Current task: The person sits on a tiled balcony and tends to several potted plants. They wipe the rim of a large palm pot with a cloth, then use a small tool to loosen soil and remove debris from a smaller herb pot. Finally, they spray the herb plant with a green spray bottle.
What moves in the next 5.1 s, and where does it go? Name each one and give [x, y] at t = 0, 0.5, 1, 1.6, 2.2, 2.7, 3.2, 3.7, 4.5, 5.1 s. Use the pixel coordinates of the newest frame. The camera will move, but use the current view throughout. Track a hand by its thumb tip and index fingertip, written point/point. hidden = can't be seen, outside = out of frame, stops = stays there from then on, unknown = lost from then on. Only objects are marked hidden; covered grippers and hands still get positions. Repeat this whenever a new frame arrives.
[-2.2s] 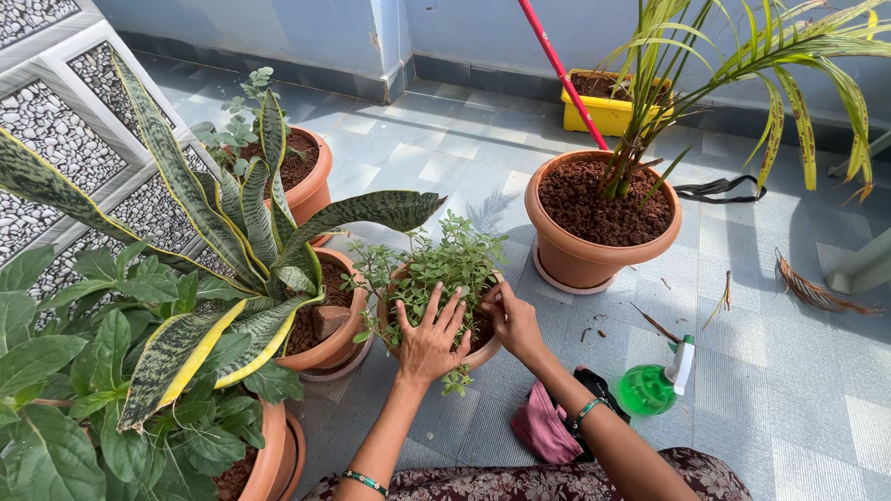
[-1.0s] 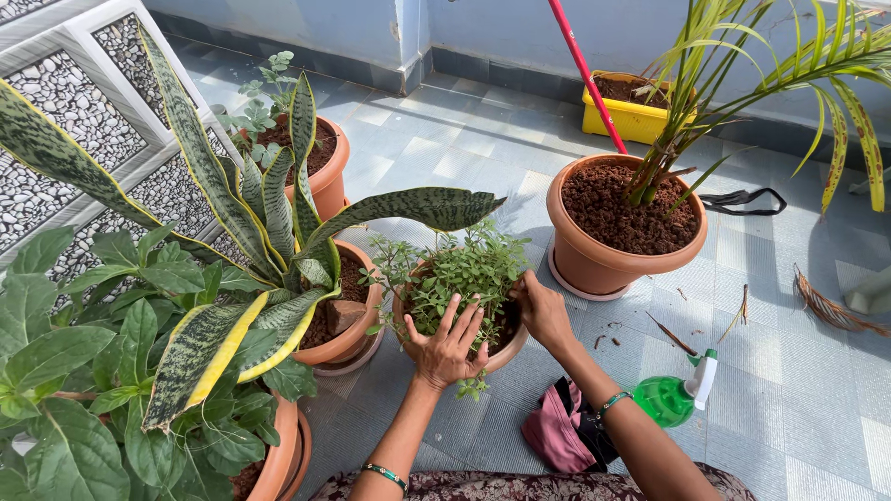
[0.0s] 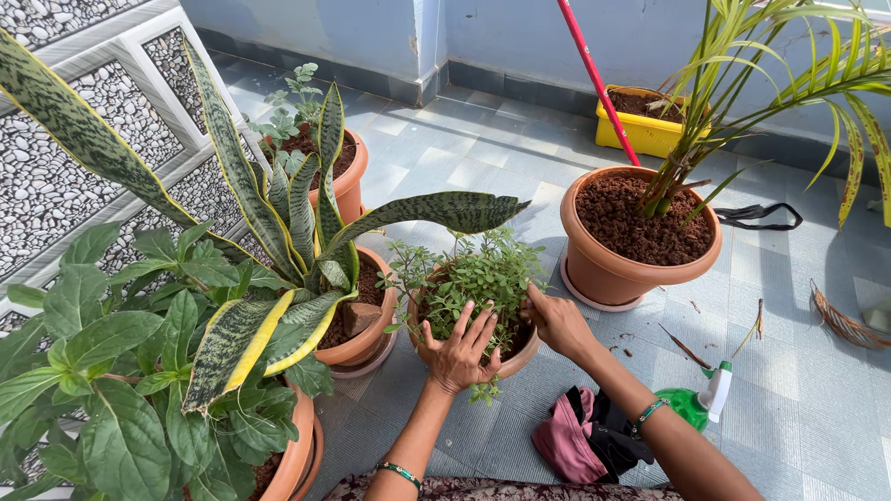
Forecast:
small thin soil tool: hidden [539, 313] [543, 296] [543, 298] [542, 310] [543, 304] hidden hidden [547, 291] [542, 300]

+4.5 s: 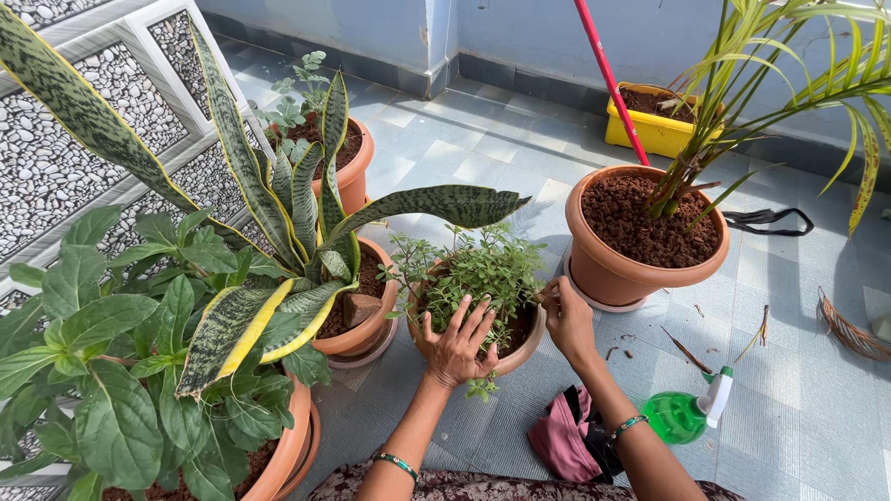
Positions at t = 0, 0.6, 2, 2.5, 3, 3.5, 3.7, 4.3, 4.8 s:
small thin soil tool: [547, 289] [542, 298] [561, 291] [586, 324] [609, 387] stops
left hand: [493, 343]/[489, 311] [493, 342]/[488, 311] [494, 341]/[489, 310] [486, 385]/[465, 353] [443, 352]/[444, 347] [477, 346]/[457, 349] [488, 343]/[469, 347] [488, 344]/[470, 347] [496, 354]/[511, 369]
right hand: [542, 300]/[547, 294] [526, 305]/[533, 299] [543, 295]/[552, 286] [568, 315]/[578, 309] [592, 358]/[615, 347] [523, 358]/[527, 346] [526, 336]/[524, 335] [660, 367]/[700, 335] [663, 395]/[694, 369]

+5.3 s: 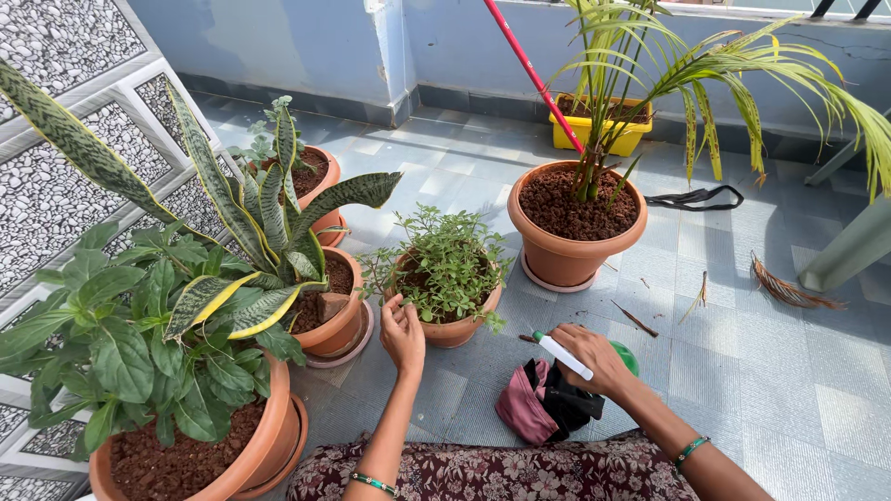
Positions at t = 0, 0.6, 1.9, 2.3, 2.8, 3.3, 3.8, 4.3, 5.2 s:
green spray bottle with white trigger: [600, 362] [560, 364] [547, 362] [546, 363] [551, 371] [530, 371] [512, 374] [508, 375] [516, 372]
left hand: [408, 305]/[399, 299] [389, 286]/[353, 280] [430, 261]/[437, 260] [437, 259]/[439, 258] [518, 232]/[511, 235] [386, 280]/[345, 262] [396, 296]/[391, 279] [397, 308]/[396, 284] [392, 290]/[378, 273]
right hand: [562, 359]/[558, 345] [527, 357]/[521, 340] [526, 349]/[522, 331] [527, 348]/[521, 330] [529, 354]/[521, 333] [501, 356]/[492, 337] [485, 360]/[480, 345] [482, 362]/[476, 348] [496, 358]/[489, 342]

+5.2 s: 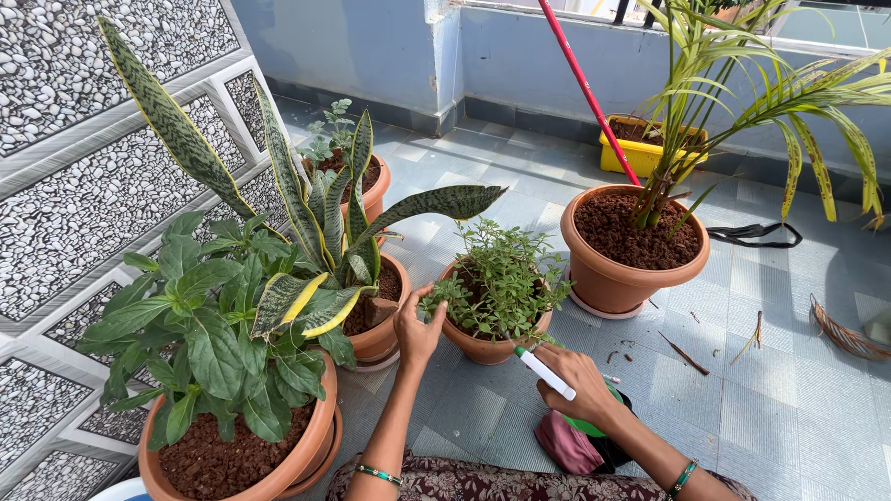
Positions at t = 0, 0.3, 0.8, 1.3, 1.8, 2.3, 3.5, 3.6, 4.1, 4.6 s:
green spray bottle with white trigger: [574, 401] [587, 400] [611, 404] [617, 404] [620, 409] [638, 407] [643, 401] [640, 391] [648, 348] [662, 350]
left hand: [443, 303]/[429, 285] [460, 315]/[430, 302] [490, 314]/[473, 295] [480, 305]/[471, 291] [441, 311]/[448, 308] [494, 353]/[496, 355] [499, 348]/[506, 350] [488, 349]/[492, 356] [477, 348]/[466, 355] [483, 343]/[451, 347]
right hand: [548, 383]/[543, 366] [563, 382]/[555, 364] [578, 384]/[574, 371] [583, 385]/[578, 372] [588, 390]/[579, 377] [606, 396]/[596, 378] [607, 385]/[600, 372] [612, 373]/[607, 356] [640, 316]/[663, 315] [651, 354]/[673, 334]

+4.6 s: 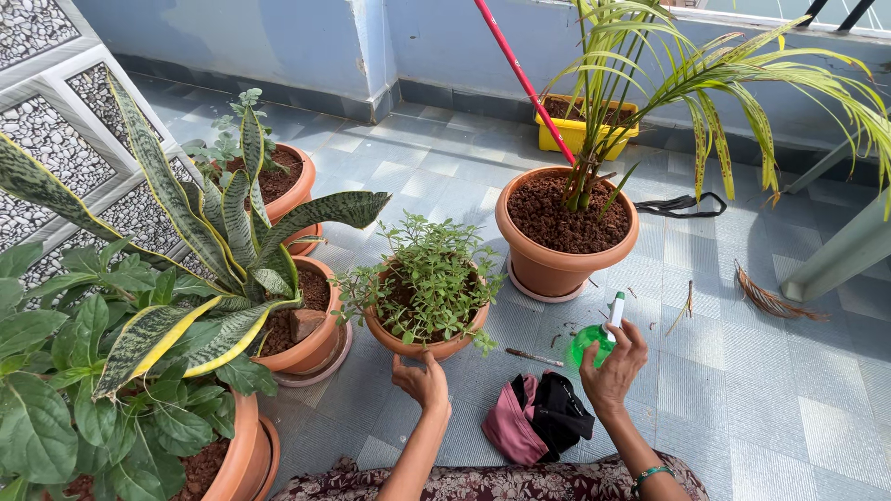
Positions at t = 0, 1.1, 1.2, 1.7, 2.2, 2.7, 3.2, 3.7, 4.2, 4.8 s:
green spray bottle with white trigger: [592, 344] [592, 344] [592, 344] [592, 344] [592, 344] [592, 344] [599, 340] [586, 364] [577, 359] [565, 364]
left hand: [426, 346]/[393, 353] [366, 288]/[369, 280] [355, 298]/[354, 291] [451, 311]/[446, 286] [441, 318]/[431, 289] [444, 318]/[431, 285] [450, 298]/[434, 281] [478, 317]/[473, 288] [463, 360]/[473, 317] [470, 363]/[477, 317]
right hand: [593, 342]/[612, 321] [475, 331]/[472, 337] [483, 332]/[491, 327] [473, 310]/[474, 307] [496, 299]/[492, 305] [585, 341]/[647, 316] [595, 318]/[614, 299] [554, 355]/[542, 331] [535, 355]/[530, 334] [533, 347]/[528, 330]

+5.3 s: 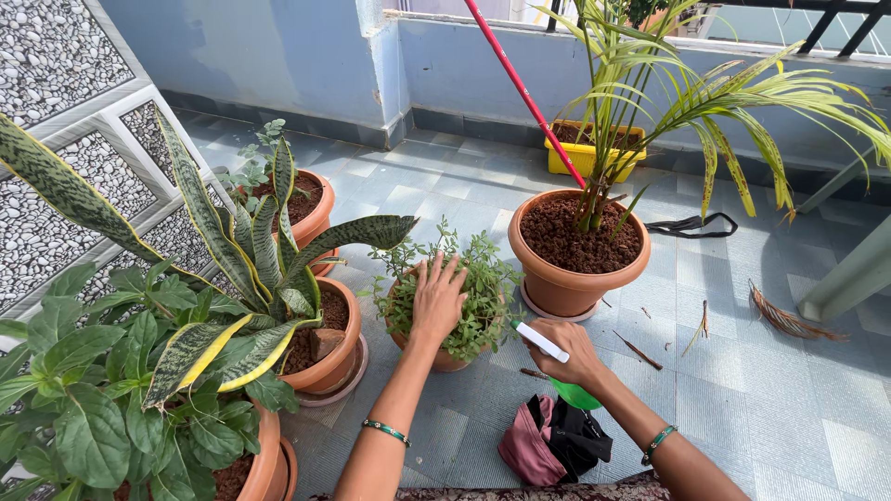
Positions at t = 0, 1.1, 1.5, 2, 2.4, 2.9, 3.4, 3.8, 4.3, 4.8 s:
green spray bottle with white trigger: [571, 376] [568, 375] [569, 374] [586, 380] [574, 376] [565, 377] [569, 383] [580, 387] [603, 398] [629, 406]
left hand: [465, 296]/[460, 267] [439, 339]/[412, 299] [464, 290]/[447, 250] [474, 335]/[467, 301] [456, 343]/[456, 309] [463, 341]/[455, 306] [449, 278]/[452, 284] [479, 243]/[473, 249] [567, 225]/[562, 231] [645, 234]/[645, 232]
right hand: [535, 349]/[531, 341] [534, 351]/[525, 340] [539, 353]/[530, 337] [552, 346]/[546, 338] [543, 352]/[534, 337] [533, 352]/[524, 341] [538, 359]/[529, 345] [551, 361]/[543, 345] [575, 369]/[568, 351] [601, 378]/[591, 358]

